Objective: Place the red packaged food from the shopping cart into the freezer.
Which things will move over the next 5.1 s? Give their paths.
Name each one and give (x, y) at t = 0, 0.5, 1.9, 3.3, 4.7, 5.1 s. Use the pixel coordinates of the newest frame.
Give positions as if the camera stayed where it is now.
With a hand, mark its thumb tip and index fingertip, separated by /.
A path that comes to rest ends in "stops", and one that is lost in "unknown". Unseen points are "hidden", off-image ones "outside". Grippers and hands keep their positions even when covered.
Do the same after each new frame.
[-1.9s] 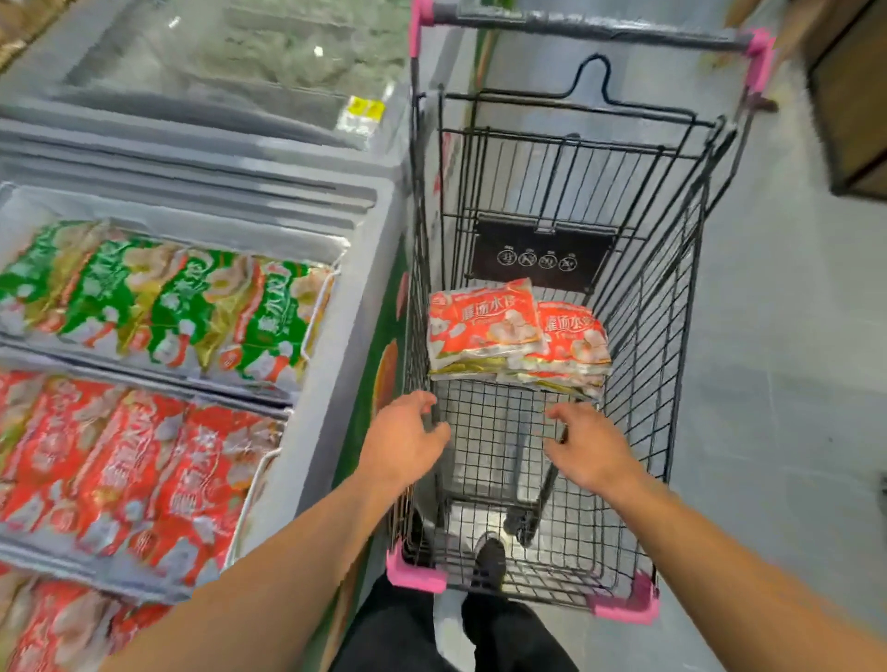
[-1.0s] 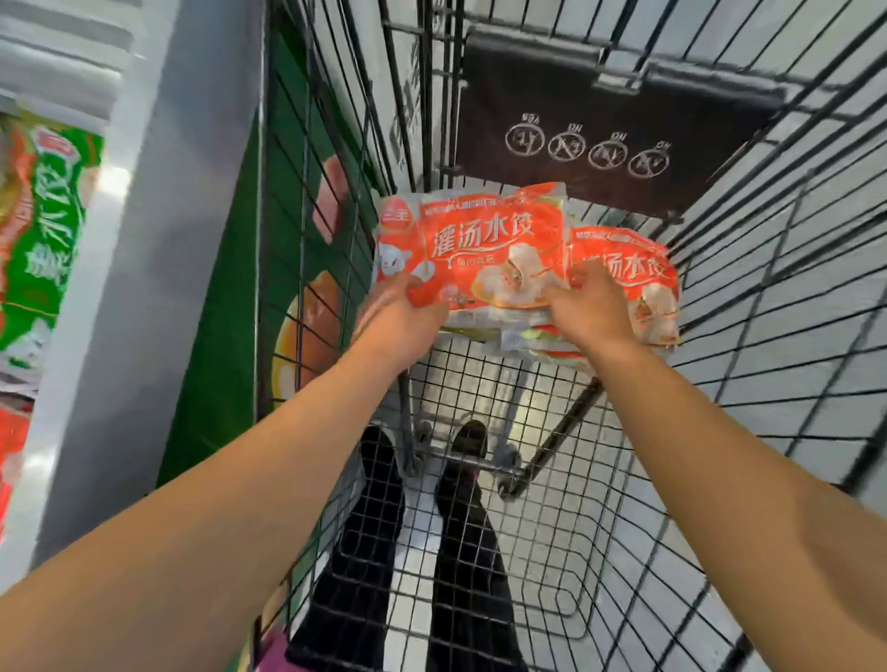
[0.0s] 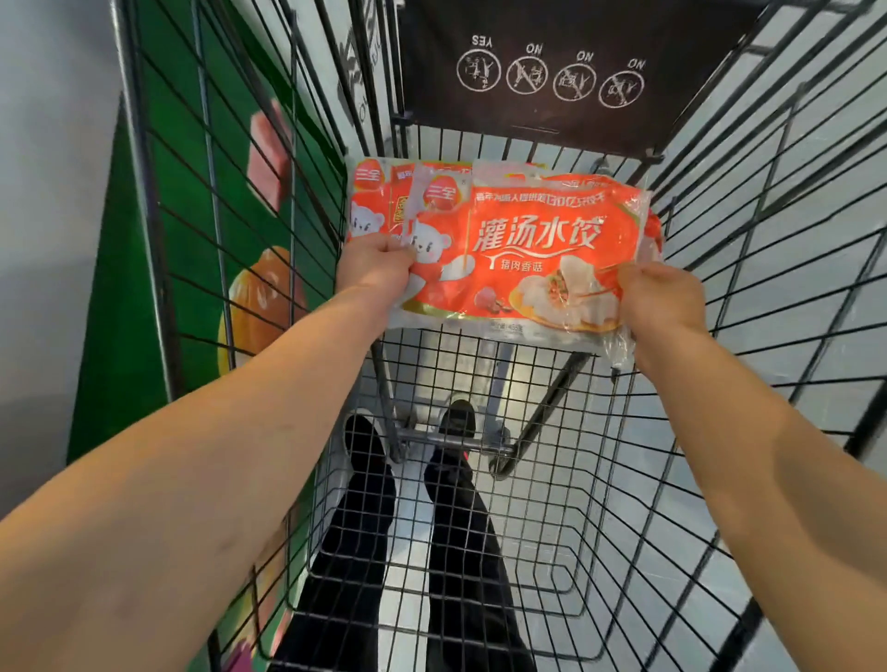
red dumpling bag with clear edges: (520, 259) (510, 340) outside outside outside outside
left hand: (411, 247)/(413, 260) (336, 353)/(319, 376) unknown
right hand: (619, 269)/(606, 281) (682, 337)/(651, 348) unknown

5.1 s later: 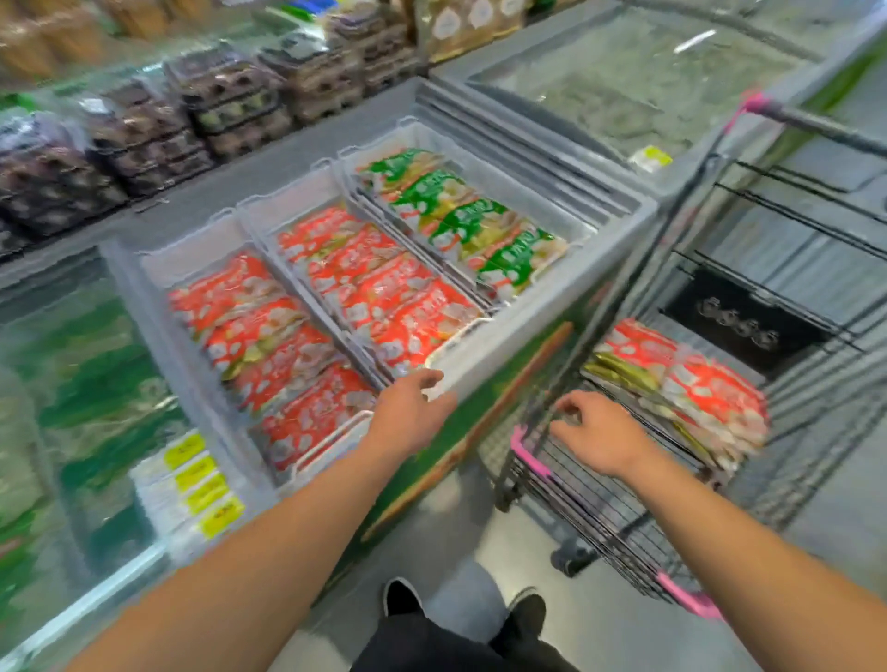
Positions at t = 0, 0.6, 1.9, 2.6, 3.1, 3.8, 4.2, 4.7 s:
red dumpling bag with clear edges: (715, 396) (715, 396) (721, 396) (666, 380) (657, 396) (654, 386) (599, 412) (458, 413)
left hand: (460, 395)/(448, 374) (628, 385)/(611, 371) (680, 373)/(678, 379) (627, 351)/(627, 353) (636, 352)/(633, 358) (613, 328)/(612, 334) (541, 374)/(539, 385) (374, 425)/(382, 425)
right hand: (556, 426)/(559, 415) (690, 446)/(693, 444) (733, 407)/(742, 410) (726, 399)/(717, 402) (710, 413)/(703, 416) (739, 417)/(725, 416) (705, 415)/(694, 421) (535, 381)/(527, 389)

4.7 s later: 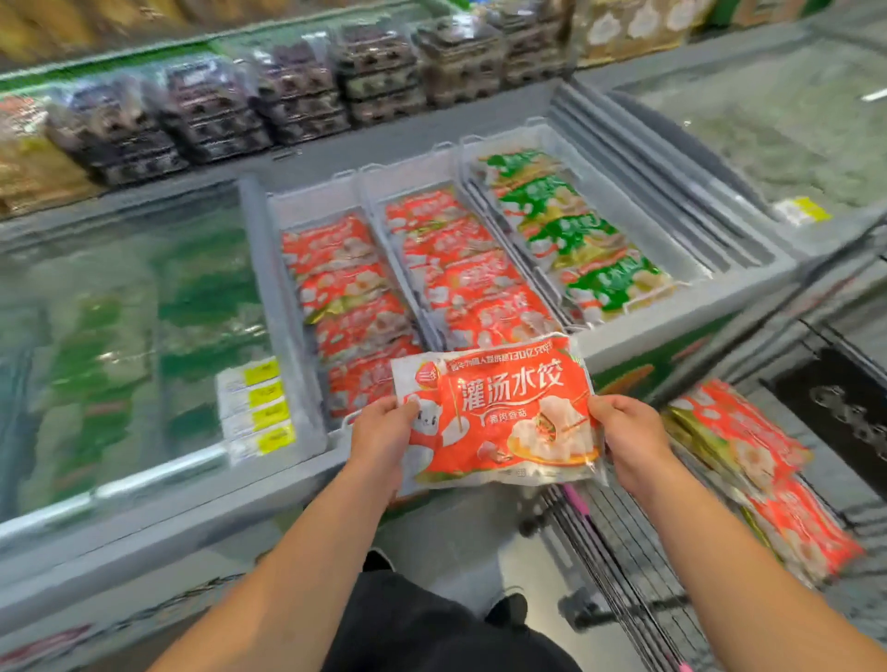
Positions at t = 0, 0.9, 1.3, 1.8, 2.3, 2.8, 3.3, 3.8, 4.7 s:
red dumpling bag with clear edges: (498, 413) (399, 345) (393, 355) (375, 376) stops
red dumpling bag with gold trim: (735, 436) (735, 436) (735, 436) (735, 436) (735, 436) (735, 436) (735, 436) (735, 436) (703, 438)
left hand: (415, 398)/(422, 400) (332, 325)/(334, 327) (339, 316)/(342, 330) (350, 334)/(337, 334) (347, 350)/(337, 346) (474, 379)/(467, 363) (695, 429)/(679, 409) (751, 408)/(730, 396) (721, 430)/(710, 414)
right hand: (586, 402)/(575, 407) (442, 296)/(438, 303) (427, 313)/(426, 316) (407, 338)/(406, 342) (403, 347)/(405, 346) (548, 406)/(549, 401) (756, 503)/(750, 503) (791, 483)/(784, 483) (763, 479)/(755, 485)

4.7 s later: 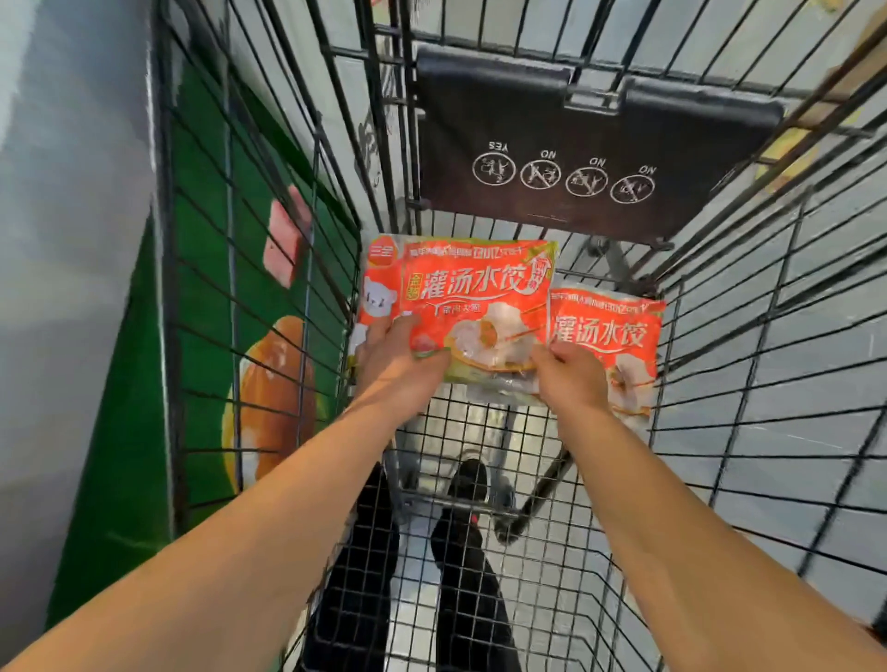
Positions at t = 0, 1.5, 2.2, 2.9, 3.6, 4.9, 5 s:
red dumpling bag with gold trim: (455, 308) (489, 484) outside outside outside outside outside
left hand: (441, 349)/(418, 318) (348, 487)/(347, 526) outside unknown
right hand: (539, 347)/(536, 370) (628, 603)/(612, 574) outside unknown

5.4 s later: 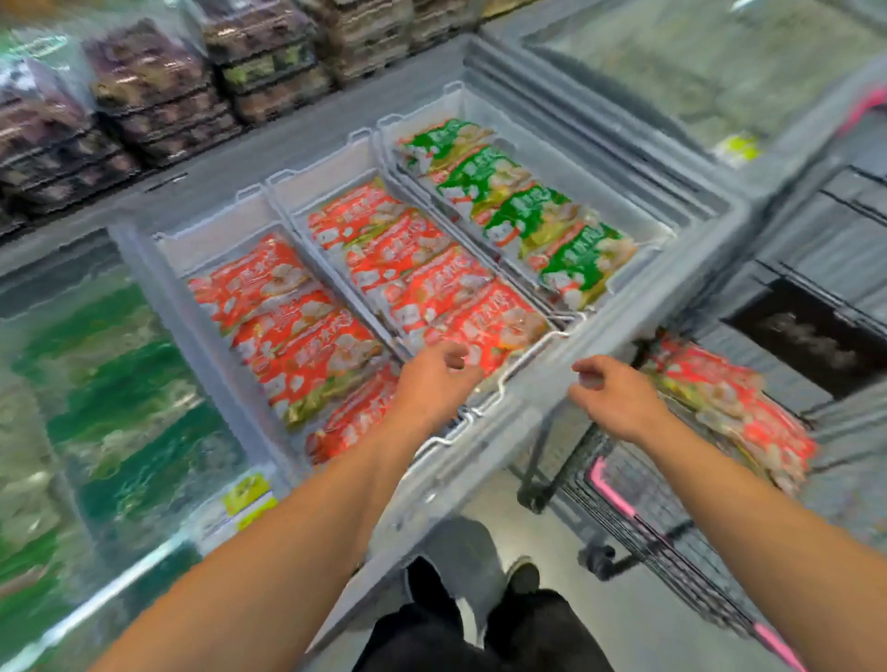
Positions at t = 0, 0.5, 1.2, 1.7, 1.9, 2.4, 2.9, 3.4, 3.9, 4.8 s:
red dumpling bag with gold trim: (704, 377) (704, 377) (704, 377) (706, 388) (703, 391) (741, 448) (732, 440) (776, 428) (683, 367) (404, 375)
left hand: (490, 371)/(479, 358) (714, 409)/(703, 395) (772, 380)/(761, 375) (718, 384)/(714, 382) (720, 394)/(710, 391) (700, 399)/(694, 399) (697, 397)/(702, 398) (737, 385)/(741, 388) (615, 338)/(623, 343) (292, 459)/(307, 469)
right hand: (577, 394)/(580, 375) (773, 471)/(775, 462) (796, 420)/(796, 424) (756, 417)/(756, 426) (746, 412)/(737, 415) (782, 474)/(786, 474) (807, 468)/(798, 467) outside/(886, 462) (814, 400)/(809, 408) (499, 313)/(499, 333)

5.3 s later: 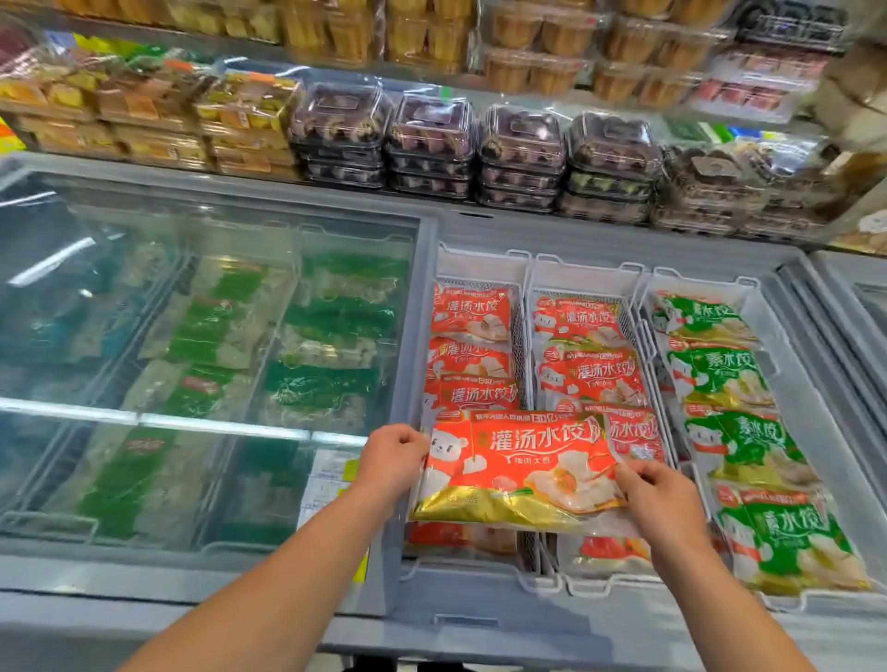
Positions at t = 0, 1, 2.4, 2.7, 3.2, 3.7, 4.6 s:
red dumpling bag with gold trim: (520, 468) (496, 335) (470, 360) (470, 360) hidden hidden hidden
left hand: (423, 442)/(424, 457) (464, 316)/(458, 319) (650, 631)/(642, 610) outside outside outside outside
right hand: (616, 467)/(608, 481) (531, 323)/(527, 328) outside outside outside outside outside

